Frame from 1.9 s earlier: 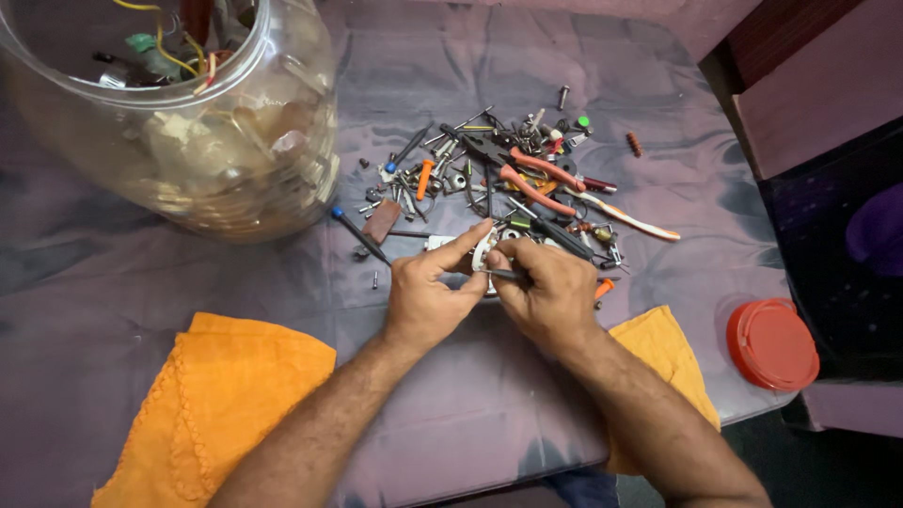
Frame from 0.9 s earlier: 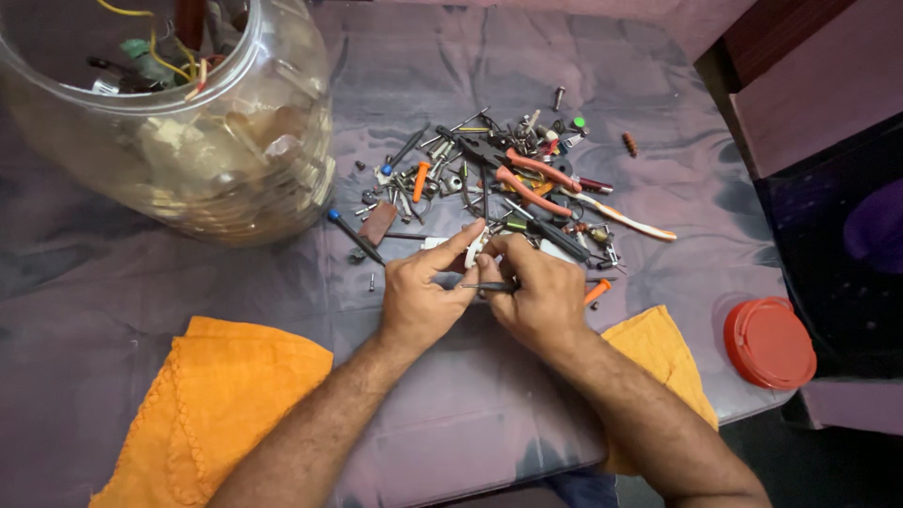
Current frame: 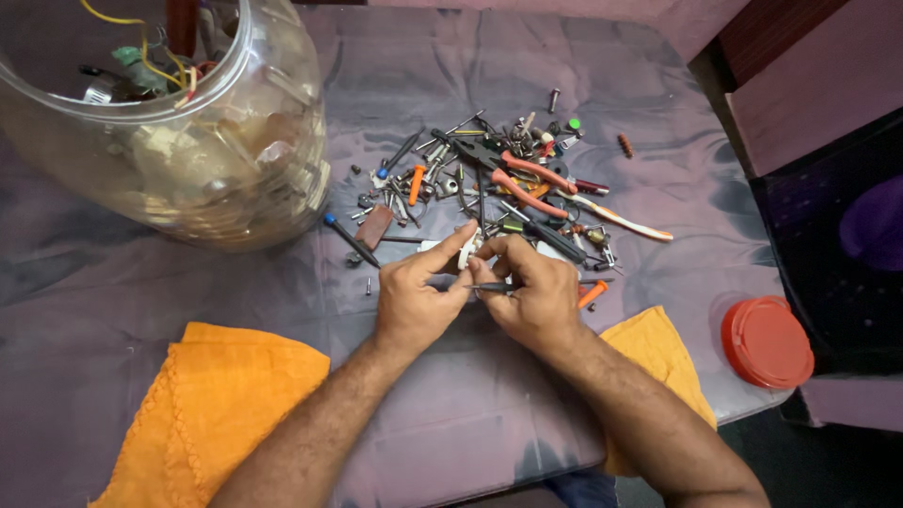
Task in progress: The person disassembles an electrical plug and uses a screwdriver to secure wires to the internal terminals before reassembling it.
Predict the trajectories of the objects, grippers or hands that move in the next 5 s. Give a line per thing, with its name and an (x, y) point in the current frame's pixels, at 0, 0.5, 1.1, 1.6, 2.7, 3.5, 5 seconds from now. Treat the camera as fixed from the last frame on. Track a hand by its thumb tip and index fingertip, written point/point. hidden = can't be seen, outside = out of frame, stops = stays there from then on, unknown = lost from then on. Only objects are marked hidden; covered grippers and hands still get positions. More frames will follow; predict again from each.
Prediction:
white plug base with wires: (467, 251) (461, 242) (454, 236) (454, 237) (456, 237) (459, 245) (468, 242)
slim black screwdriver: (491, 286) (510, 276) (487, 253) (480, 254) (476, 251) (478, 257) (487, 253)
left hand: (471, 269)/(470, 221) (467, 261)/(460, 213) (460, 255)/(449, 205) (459, 256)/(451, 207) (458, 254)/(454, 209) (461, 258)/(461, 215) (476, 264)/(467, 214)
right hand: (474, 261)/(487, 252) (480, 264)/(502, 241) (497, 266)/(499, 249) (493, 269)/(492, 249) (482, 267)/(482, 244) (488, 268)/(485, 254) (496, 268)/(495, 249)

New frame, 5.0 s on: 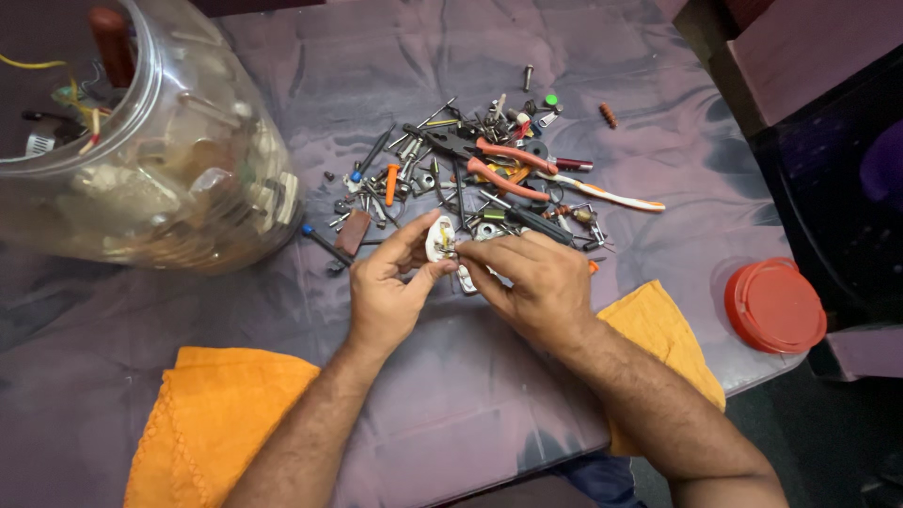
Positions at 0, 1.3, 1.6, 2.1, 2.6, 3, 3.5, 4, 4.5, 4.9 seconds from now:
white plug base with wires: (440, 240) (433, 242) (434, 244) (437, 245) (433, 236) (431, 234) (433, 231) (432, 233) (422, 229) (414, 225)
slim black screwdriver: (456, 251) (448, 251) (452, 254) (457, 253) (484, 253) (498, 256) (494, 274) (479, 287) (462, 301) (576, 207)
left hand: (451, 262)/(436, 211) (447, 263)/(427, 213) (446, 264)/(432, 216) (438, 261)/(434, 218) (440, 255)/(424, 210) (442, 258)/(422, 205) (440, 254)/(419, 202) (439, 256)/(418, 207) (428, 248)/(406, 208) (420, 243)/(400, 202)
right hand: (467, 266)/(463, 247) (465, 270)/(457, 248) (465, 265)/(460, 248) (468, 258)/(462, 246) (471, 250)/(467, 238) (465, 257)/(475, 222) (473, 272)/(471, 246) (463, 281)/(458, 260) (452, 299)/(442, 265) (547, 203)/(523, 218)

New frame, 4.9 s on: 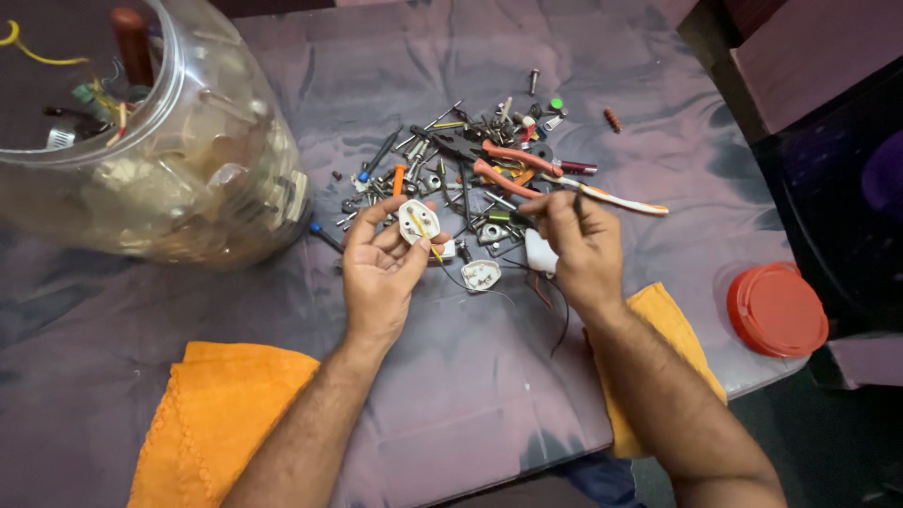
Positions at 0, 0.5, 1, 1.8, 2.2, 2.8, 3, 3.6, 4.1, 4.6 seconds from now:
white plug base with wires: (418, 223) (413, 225) (421, 227) (425, 226) (423, 224) (432, 235) (435, 234) stops
slim black screwdriver: (577, 206) (642, 144) hidden hidden hidden (501, 277) (495, 270) (482, 260) (522, 250) (508, 252)
left hand: (423, 240)/(404, 200) (420, 242)/(400, 202) (428, 246)/(409, 205) (430, 245)/(411, 202) (428, 243)/(411, 201) (435, 248)/(427, 207) (438, 252)/(429, 209) (443, 249)/(434, 208) stops
right hand: (548, 202)/(525, 217) (634, 137)/(583, 168) outside outside (512, 261)/(514, 246) (495, 290)/(486, 273) (485, 285)/(490, 271) (475, 274)/(486, 264) (492, 249)/(496, 240) (476, 251)/(482, 237)

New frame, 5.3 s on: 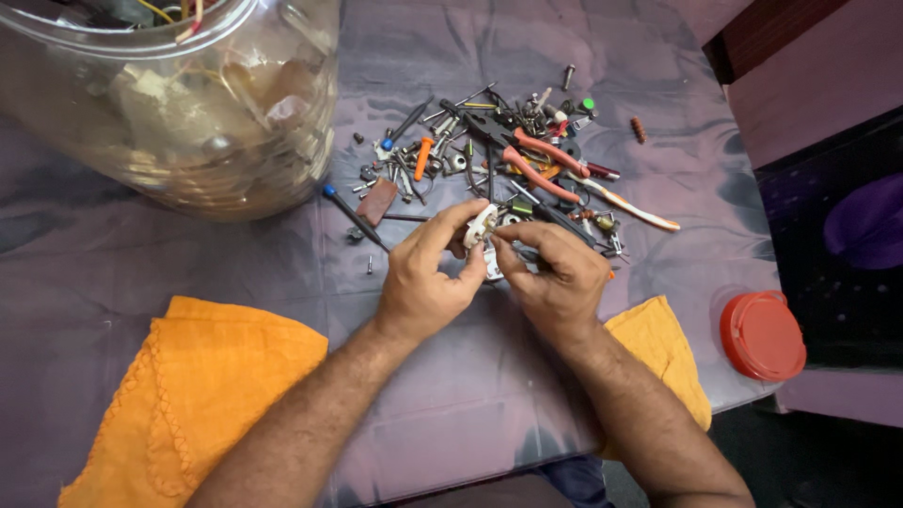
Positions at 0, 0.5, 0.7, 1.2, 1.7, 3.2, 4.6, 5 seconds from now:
white plug base with wires: (480, 226) (479, 224) (479, 224) (481, 224) (481, 227) (468, 212) (475, 224) (479, 227)
slim black screwdriver: (525, 250) (526, 253) (527, 253) (526, 255) (525, 254) (589, 232) (588, 248) (562, 257)
left hand: (479, 246)/(479, 201) (479, 245)/(476, 200) (480, 245)/(476, 199) (480, 246)/(478, 201) (481, 249)/(479, 204) (458, 225)/(465, 188) (470, 237)/(472, 201) (474, 240)/(475, 202)
right hand: (499, 239)/(507, 228) (498, 238)/(506, 227) (498, 237)/(506, 226) (498, 237)/(508, 229) (498, 237)/(509, 229) (559, 205)/(564, 199) (545, 261)/(548, 256) (521, 265)/(527, 262)

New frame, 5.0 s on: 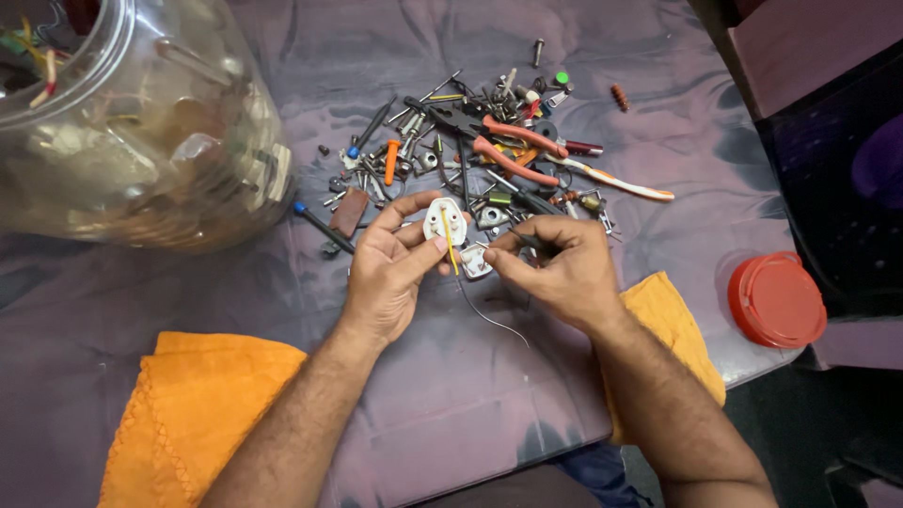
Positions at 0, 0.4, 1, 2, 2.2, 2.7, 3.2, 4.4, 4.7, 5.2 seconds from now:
white plug base with wires: (444, 223) (448, 226) (456, 232) (451, 232) (449, 233) (445, 232) (427, 221) (424, 224) stops
slim black screwdriver: (533, 243) (531, 243) (530, 241) (512, 247) (509, 247) (507, 253) (514, 253) (480, 252) stops
left hand: (440, 237)/(437, 198) (445, 242)/(441, 200) (456, 249)/(450, 203) (459, 248)/(446, 204) (459, 248)/(446, 205) (456, 245)/(444, 204) (443, 235)/(420, 195) (438, 235)/(414, 196) stops
right hand: (492, 257)/(499, 252) (491, 256)/(498, 252) (490, 253)/(496, 250) (474, 259)/(483, 251) (472, 258)/(475, 246) (470, 261)/(473, 244) (490, 240)/(479, 217) (468, 255)/(471, 236) (466, 256)/(469, 237) (461, 259)/(466, 233)

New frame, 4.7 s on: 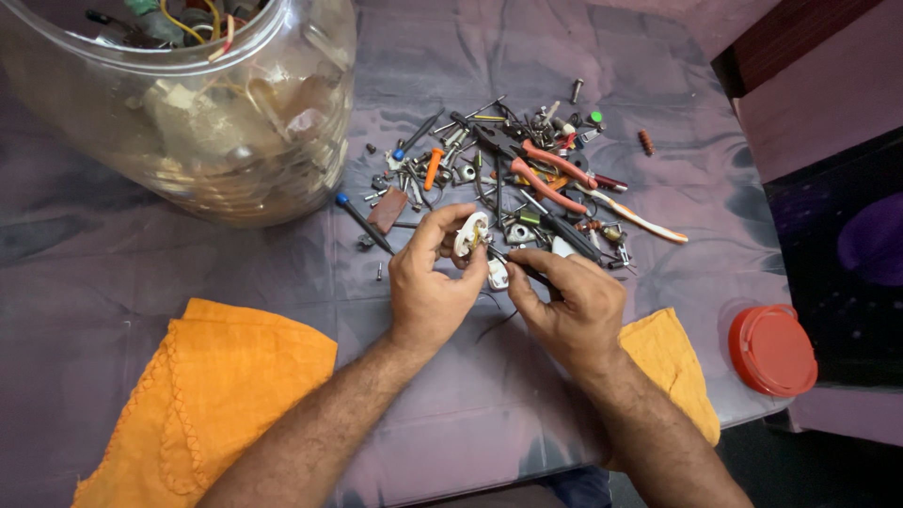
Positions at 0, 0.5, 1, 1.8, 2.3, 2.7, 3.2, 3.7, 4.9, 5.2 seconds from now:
white plug base with wires: (471, 234) (470, 236) (467, 234) (479, 244) (467, 236) (473, 245) (488, 220) (491, 216) (471, 232) (467, 233)
slim black screwdriver: (525, 270) (523, 270) (547, 270) (522, 261) hidden hidden hidden hidden (539, 271) (515, 262)
left hand: (482, 248)/(468, 207) (480, 246)/(468, 208) (478, 244)/(465, 207) (485, 255)/(478, 215) (478, 249)/(466, 213) (481, 255)/(472, 220) (497, 230)/(488, 195) (500, 226)/(491, 191) (480, 243)/(467, 206) (478, 244)/(464, 207)
right hand: (510, 269)/(516, 252) (503, 271)/(512, 248) (518, 261)/(534, 229) (494, 251)/(507, 244) (655, 398)/(643, 377) outside outside (536, 268)/(543, 251) (518, 266)/(523, 245) (509, 268)/(516, 252)

